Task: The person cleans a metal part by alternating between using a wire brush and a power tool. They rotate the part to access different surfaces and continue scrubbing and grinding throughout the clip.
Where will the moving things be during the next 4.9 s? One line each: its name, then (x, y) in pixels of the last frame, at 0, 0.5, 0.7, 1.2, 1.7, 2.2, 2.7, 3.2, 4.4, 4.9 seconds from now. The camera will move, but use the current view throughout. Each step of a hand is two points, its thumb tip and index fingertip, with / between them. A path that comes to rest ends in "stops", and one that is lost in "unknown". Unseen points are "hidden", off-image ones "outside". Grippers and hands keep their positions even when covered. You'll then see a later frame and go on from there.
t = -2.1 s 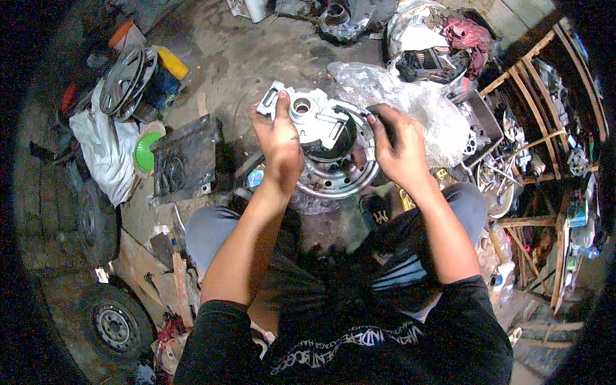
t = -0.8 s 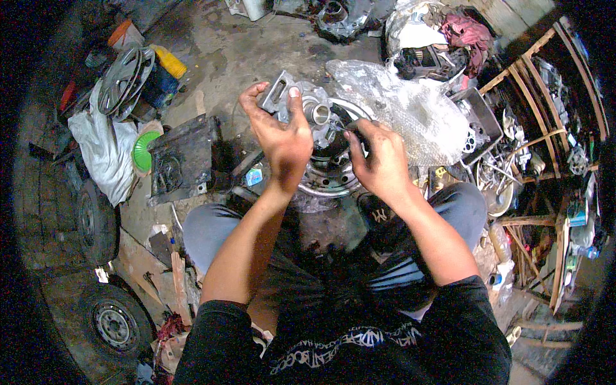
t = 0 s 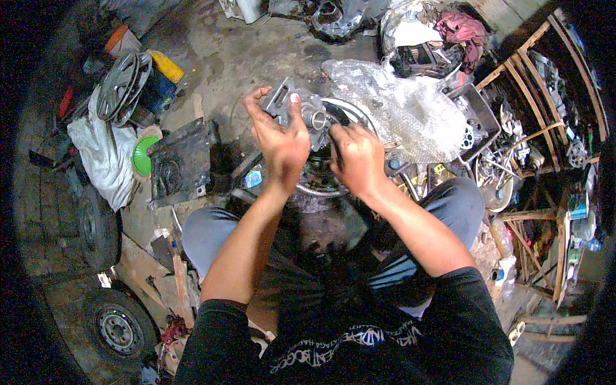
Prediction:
small wire brush: (332, 124) (333, 130) (320, 143) (342, 123) (338, 131) (329, 143) (326, 141) (327, 147) (335, 136) (340, 121)
left hand: (295, 98)/(269, 88) (297, 96)/(275, 88) (284, 94)/(266, 92) (285, 93)/(270, 95) (286, 93)/(270, 93) (297, 97)/(276, 88) (302, 98)/(281, 87) (315, 101)/(293, 89) (281, 97)/(265, 100) (276, 93)/(262, 97)
right hand: (336, 146)/(335, 136) (337, 143)/(335, 133) (329, 148)/(328, 139) (354, 127)/(357, 124) (349, 145)/(346, 130) (336, 157)/(334, 144) (333, 152)/(332, 146) (330, 152)/(330, 148) (346, 144)/(347, 137) (350, 126)/(352, 124)

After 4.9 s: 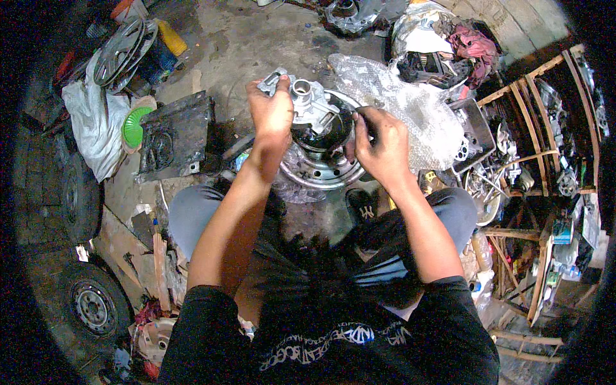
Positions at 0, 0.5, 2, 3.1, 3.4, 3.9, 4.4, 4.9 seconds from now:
plastic bottle with dark liquid: hidden hidden hidden (425, 135) (378, 152) (393, 144) (398, 146) (399, 147)
left hand: (286, 76)/(270, 79) (284, 73)/(263, 72) (291, 89)/(276, 90) (274, 90)/(304, 86) (273, 93)/(295, 94) (282, 93)/(303, 95) stops
right hand: (359, 120)/(360, 119) (359, 129)/(361, 127) (376, 159)/(403, 132) (427, 118)/(445, 90) (362, 148)/(362, 122) (370, 139)/(363, 126) (376, 136)/(365, 129) (375, 138)/(364, 131)

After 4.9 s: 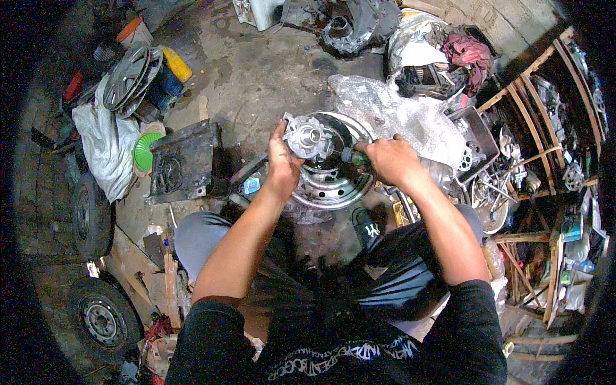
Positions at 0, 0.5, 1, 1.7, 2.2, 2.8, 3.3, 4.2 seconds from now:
silver cast metal housing: (308, 137) (308, 136) (307, 137) (334, 123) (363, 130) (369, 136) stops
plastic bottle with dark liquid: (397, 164) (382, 171) (397, 164) (434, 153) (476, 127) (480, 125) (483, 135) (479, 137)
left hand: (280, 120)/(299, 117) (279, 120)/(298, 117) (278, 120)/(297, 116) (311, 99)/(325, 102) (337, 100)/(358, 100) (349, 104)/(368, 106) (349, 103)/(366, 106) (359, 104)/(358, 102)
right hand: (372, 156)/(362, 151) (352, 174)/(348, 153) (367, 160)/(363, 150) (406, 151)/(404, 131) (441, 124)/(438, 119) (444, 121)/(439, 115) (443, 124)/(436, 113) (439, 134)/(437, 129)

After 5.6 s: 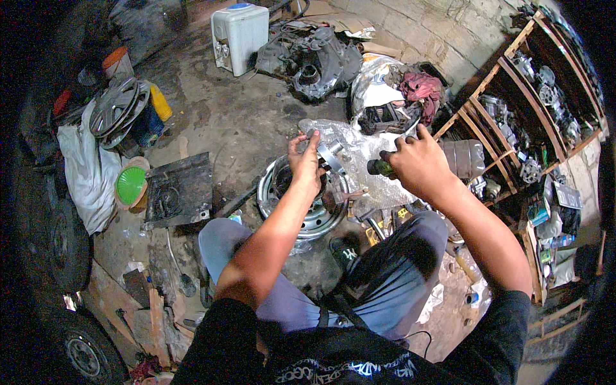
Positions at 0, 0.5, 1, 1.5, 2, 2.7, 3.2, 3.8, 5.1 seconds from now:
silver cast metal housing: (329, 158) (323, 155) (325, 147) (325, 149) (322, 149) (327, 152) (318, 155) (300, 178) (294, 162)
plastic bottle with dark liquid: (433, 162) (433, 163) (443, 152) (445, 154) (446, 149) (449, 145) (428, 146) (380, 212) (365, 213)
left hand: (320, 132)/(307, 136) (307, 131)/(296, 139) (305, 130)/(301, 130) (300, 131)/(309, 131) (297, 132)/(306, 128) (299, 127)/(309, 125) (298, 127)/(306, 131) (301, 158)/(286, 162) (278, 137)/(280, 147)
right hand: (403, 166)/(394, 159) (401, 164)/(401, 161) (412, 147)/(411, 146) (413, 150)/(411, 147) (415, 147)/(411, 141) (418, 141)/(406, 129) (404, 144)/(398, 120) (371, 212)/(385, 206) (361, 196)/(359, 193)

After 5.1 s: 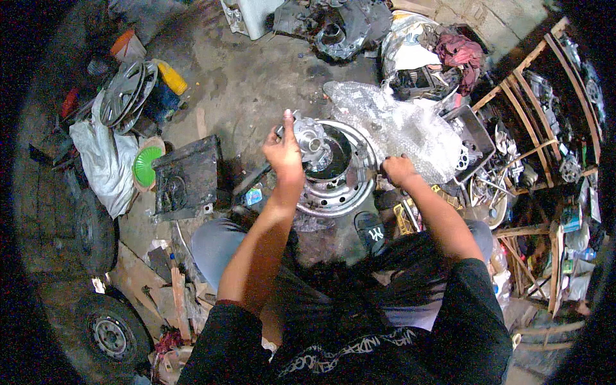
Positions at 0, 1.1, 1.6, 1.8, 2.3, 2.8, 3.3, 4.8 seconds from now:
silver cast metal housing: (309, 141) (330, 154) (322, 145) (316, 141) (302, 136) (315, 148) (321, 150) (321, 166)
wooden-handled paintbrush: (375, 170) (375, 187) (415, 186) (375, 191) (382, 198) (420, 184) (472, 173) (469, 200)
left hand: (288, 112)/(293, 122) (309, 124)/(316, 127) (289, 115)/(301, 124) (282, 116)/(295, 119) (270, 119)/(285, 115) (278, 125)/(295, 124) (285, 118)/(316, 124) (302, 120)/(312, 124)
right hand: (389, 171)/(388, 168) (371, 155)/(365, 144) (377, 155)/(374, 141) (362, 165)/(359, 151) (351, 171)/(351, 157) (373, 141)/(373, 134) (416, 123)/(408, 107) (390, 176)/(376, 156)

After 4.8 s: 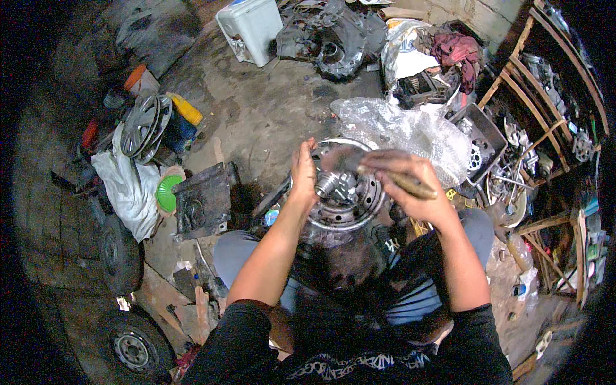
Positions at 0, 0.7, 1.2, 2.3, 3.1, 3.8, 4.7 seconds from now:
silver cast metal housing: (332, 181) (332, 178) (331, 176) (347, 188) (341, 151) (338, 153) (336, 167)
wooden-handled paintbrush: (387, 173) (414, 164) (410, 161) (377, 178) (409, 137) (364, 179) (371, 158)
left hand: (309, 138)/(321, 142) (302, 137)/(325, 166) (292, 147)/(326, 166) (329, 183)/(338, 171) (311, 138)/(338, 135) (311, 136)/(339, 135) (316, 140)/(334, 140)
right hand: (389, 182)/(373, 164) (404, 159)/(400, 150) (395, 174)/(387, 167) (359, 166)/(352, 176) (405, 136)/(406, 128) (375, 175)/(367, 165) (374, 161)/(368, 147)

